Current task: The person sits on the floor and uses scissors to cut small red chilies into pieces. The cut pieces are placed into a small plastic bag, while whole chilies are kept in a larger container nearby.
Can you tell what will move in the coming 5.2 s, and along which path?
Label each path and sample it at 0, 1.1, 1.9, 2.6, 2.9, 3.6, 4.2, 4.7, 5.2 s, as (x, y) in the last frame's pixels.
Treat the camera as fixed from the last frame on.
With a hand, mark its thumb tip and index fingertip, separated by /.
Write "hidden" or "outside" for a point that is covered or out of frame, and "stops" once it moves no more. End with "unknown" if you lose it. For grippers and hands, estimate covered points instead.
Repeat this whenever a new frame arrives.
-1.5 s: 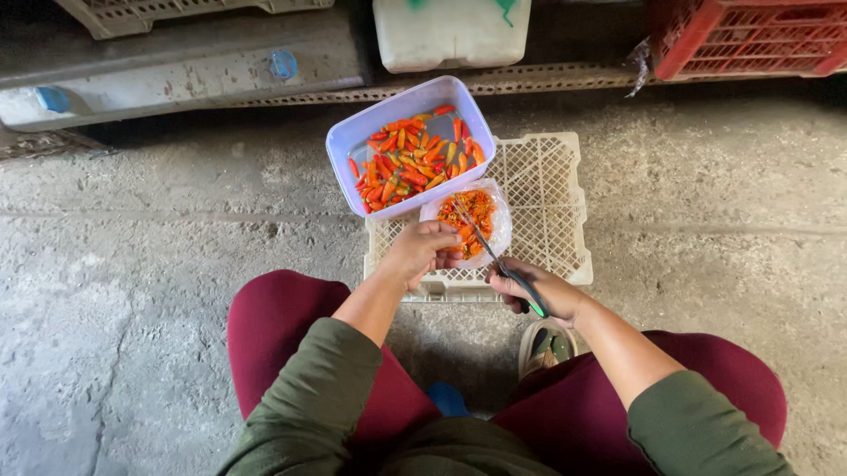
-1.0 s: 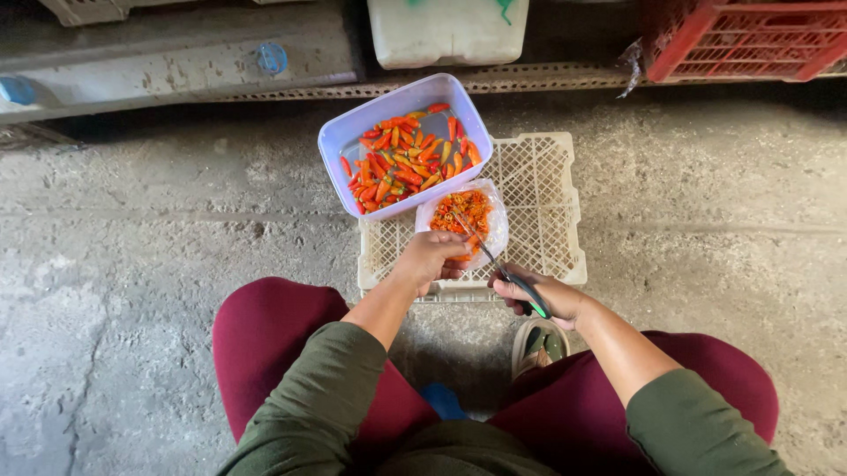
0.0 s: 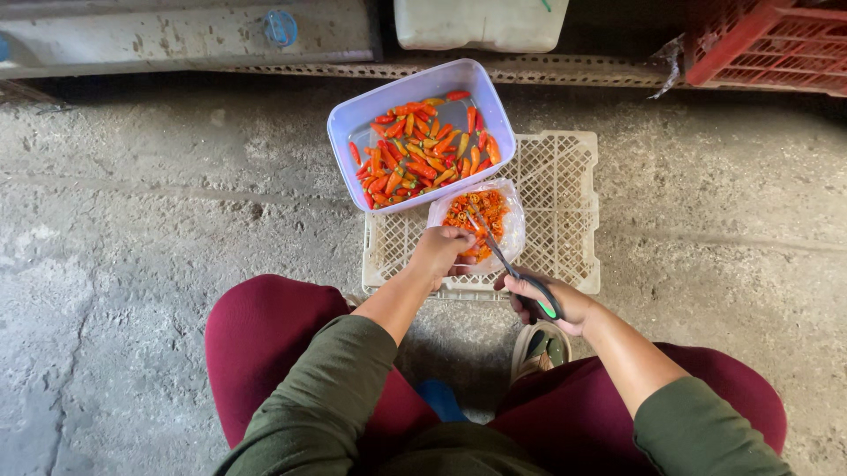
left hand: (472, 238)/(474, 240) (479, 243)/(478, 246) (479, 239)/(477, 246) (477, 241)/(476, 243) (474, 236)/(473, 242) (471, 240)/(472, 246) (475, 235)/(470, 242) (476, 237)/(468, 243) (459, 226)/(468, 220)

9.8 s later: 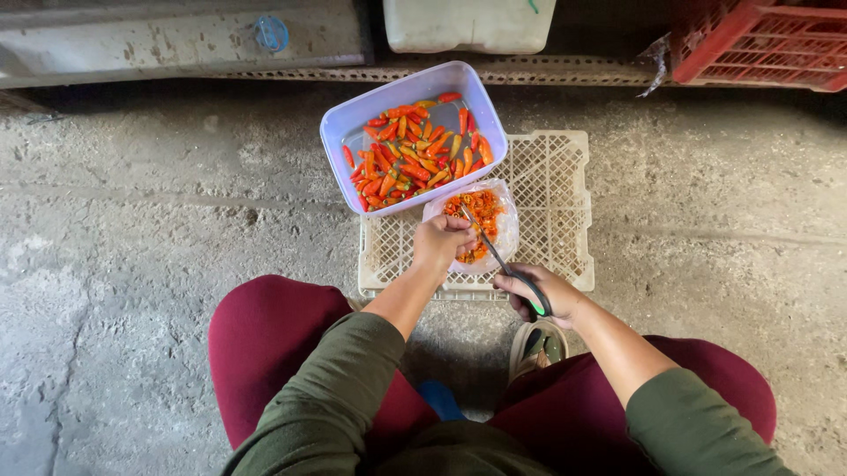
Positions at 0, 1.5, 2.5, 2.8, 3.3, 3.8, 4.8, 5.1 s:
small orange chili: hidden hidden hidden hidden (446, 186) (470, 231) (474, 236) (475, 239)
left hand: (470, 232)/(468, 227) (470, 235)/(467, 231) (398, 172)/(396, 163) (383, 176)/(381, 170) (445, 198)/(447, 182) (464, 237)/(461, 230) (470, 240)/(468, 236) (470, 239)/(467, 235)

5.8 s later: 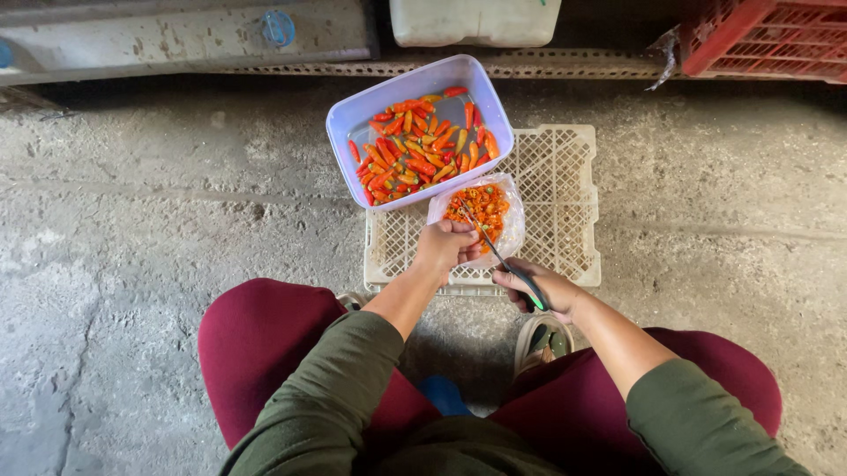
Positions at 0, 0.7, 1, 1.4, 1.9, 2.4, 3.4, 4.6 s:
left hand: (473, 233)/(472, 232) (472, 229)/(470, 229) (471, 235)/(470, 230) (470, 230)/(468, 227) (470, 230)/(468, 228) (473, 233)/(470, 230) (470, 227)/(468, 225) (408, 165)/(414, 165)
right hand: (494, 274)/(494, 279) (494, 275)/(493, 280) (491, 273)/(495, 283) (492, 275)/(493, 281) (490, 277)/(496, 286) (490, 274)/(493, 282) (492, 274)/(495, 285) (504, 277)/(511, 283)

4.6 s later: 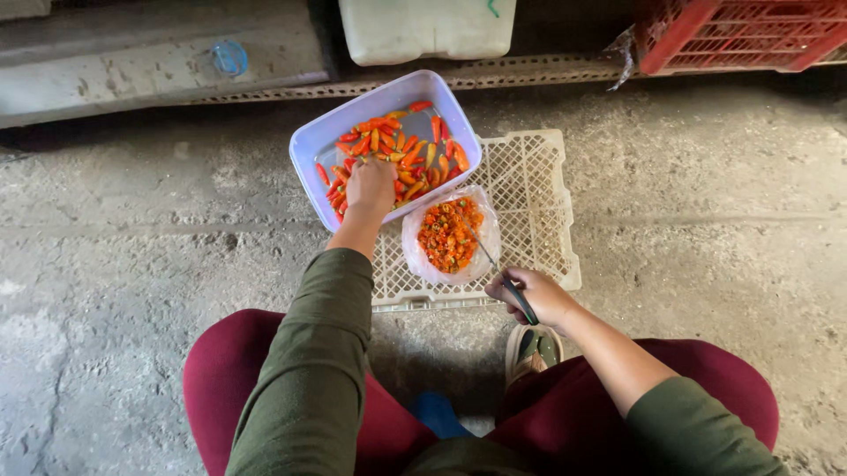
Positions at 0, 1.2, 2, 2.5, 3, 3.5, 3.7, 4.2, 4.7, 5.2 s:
scissors with black and green handles: (500, 272) (504, 280) (488, 279) (485, 278) stops
small red chili: hidden (435, 228) (456, 249) stops
left hand: (385, 179)/(391, 179) (434, 241)/(433, 232) (456, 259)/(456, 255) (455, 254)/(452, 248) (451, 247)/(452, 250) (455, 244)/(456, 252) (453, 244)/(453, 252) (451, 245)/(454, 253) (447, 245)/(445, 242) (453, 253)/(450, 261)
right hand: (487, 288)/(495, 292) (491, 297)/(499, 299) (477, 293)/(477, 293) (473, 294)/(479, 298) (477, 289)/(479, 293) (468, 287)/(476, 293) (469, 289)/(480, 295) (473, 290)/(477, 293) (476, 291)/(483, 298) (471, 287)/(475, 292)

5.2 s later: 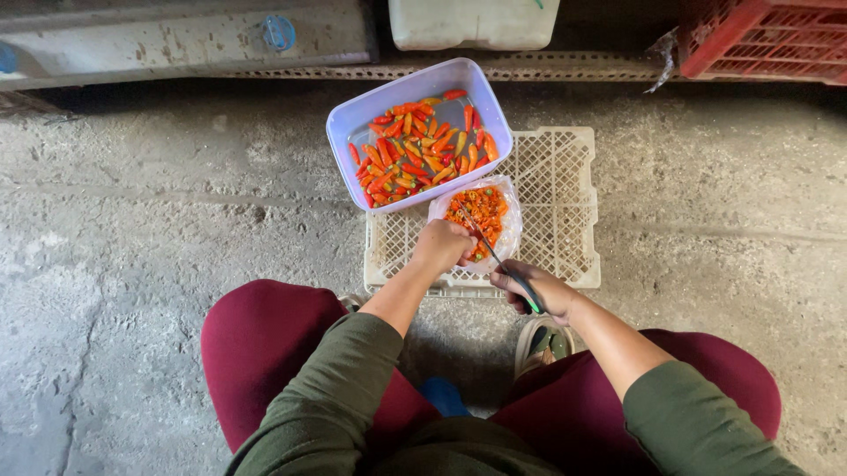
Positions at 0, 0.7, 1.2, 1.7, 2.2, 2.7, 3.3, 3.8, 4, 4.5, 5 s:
left hand: (473, 242)/(470, 250) (473, 237)/(467, 248) (470, 238)/(468, 234) (473, 239)/(470, 244) (473, 241)/(468, 246) (470, 237)/(470, 235) (473, 235)/(473, 239) (476, 236)/(467, 240) (473, 233)/(467, 237) (475, 235)/(463, 242) (456, 172)/(444, 174)
right hand: (491, 275)/(493, 282) (491, 278)/(493, 285) (489, 278)/(496, 290) (490, 278)/(494, 287) (492, 280)/(494, 287) (492, 281)/(498, 290) (490, 279)/(499, 290) (491, 278)/(497, 288) (492, 282)/(499, 291) (494, 280)/(498, 291) (498, 291)/(511, 293)

